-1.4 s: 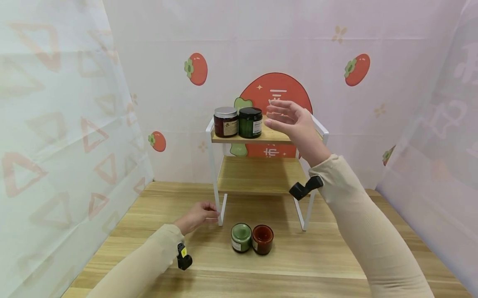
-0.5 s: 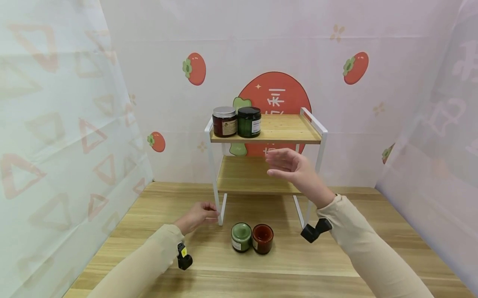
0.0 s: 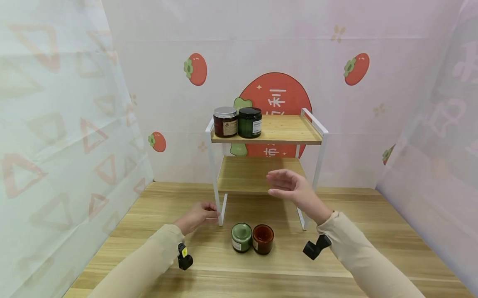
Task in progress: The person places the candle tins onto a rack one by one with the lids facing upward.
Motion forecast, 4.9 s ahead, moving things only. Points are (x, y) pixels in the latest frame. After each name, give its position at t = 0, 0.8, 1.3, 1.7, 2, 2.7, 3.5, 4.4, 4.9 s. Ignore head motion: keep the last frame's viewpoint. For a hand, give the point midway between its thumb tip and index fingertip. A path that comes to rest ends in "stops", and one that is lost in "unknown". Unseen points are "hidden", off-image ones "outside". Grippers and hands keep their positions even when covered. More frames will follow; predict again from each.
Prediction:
amber candle jar with black lid: (263, 239) (263, 239) (263, 239) (263, 239) (263, 239) (263, 239) (263, 240) (263, 239) (268, 222)
right hand: (269, 185) (263, 218) (264, 228) (264, 232) (265, 234) (263, 240) (264, 242) (263, 243) (268, 224)

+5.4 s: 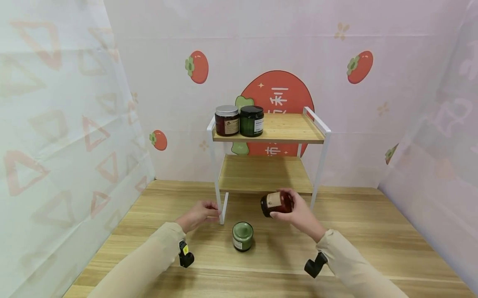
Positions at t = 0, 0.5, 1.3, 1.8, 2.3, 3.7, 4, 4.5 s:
amber candle jar with black lid: (277, 204) (273, 213) (276, 207) (278, 201) (281, 186) (291, 121) (290, 112) (287, 107)
right hand: (275, 203) (273, 209) (276, 204) (279, 196) (282, 181) (292, 113) (292, 104) (288, 99)

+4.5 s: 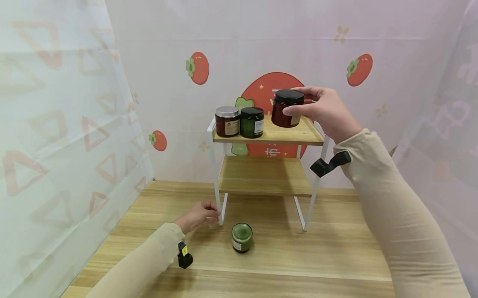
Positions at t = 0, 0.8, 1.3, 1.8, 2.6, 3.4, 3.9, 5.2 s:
amber candle jar with black lid: (288, 108) (283, 113) (280, 119) (277, 123) stops
right hand: (289, 100) (284, 106) (280, 111) (277, 115) (278, 114) (278, 109) (284, 101) (277, 151)

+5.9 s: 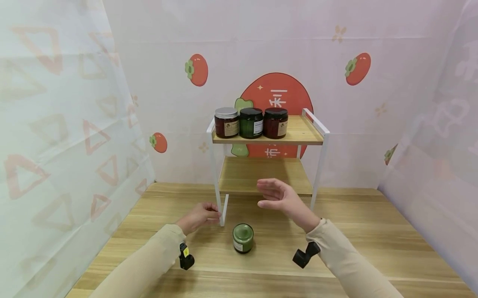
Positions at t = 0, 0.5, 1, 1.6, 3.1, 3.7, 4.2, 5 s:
green candle jar with black lid: (243, 238) (243, 238) (243, 238) (243, 238) (243, 238) (244, 238) (247, 230) (260, 196)
right hand: (259, 193) (250, 212) (246, 225) (243, 233) (243, 239) (243, 241) (246, 231) (261, 193)

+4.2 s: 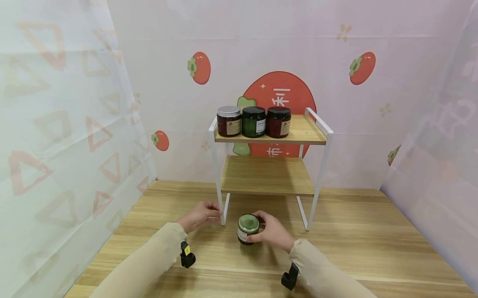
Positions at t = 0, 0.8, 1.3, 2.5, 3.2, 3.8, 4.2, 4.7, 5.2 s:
green candle jar with black lid: (248, 229) (261, 196) (262, 196) (262, 200) (264, 199) stops
right hand: (247, 230) (262, 193) (263, 193) (263, 196) stops

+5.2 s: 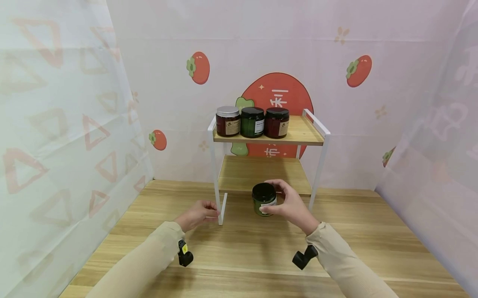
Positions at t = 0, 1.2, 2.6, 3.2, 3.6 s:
green candle jar with black lid: (264, 199) (270, 194) (301, 125) (309, 107) (314, 97)
right hand: (263, 197) (269, 191) (302, 120) (310, 102) (315, 92)

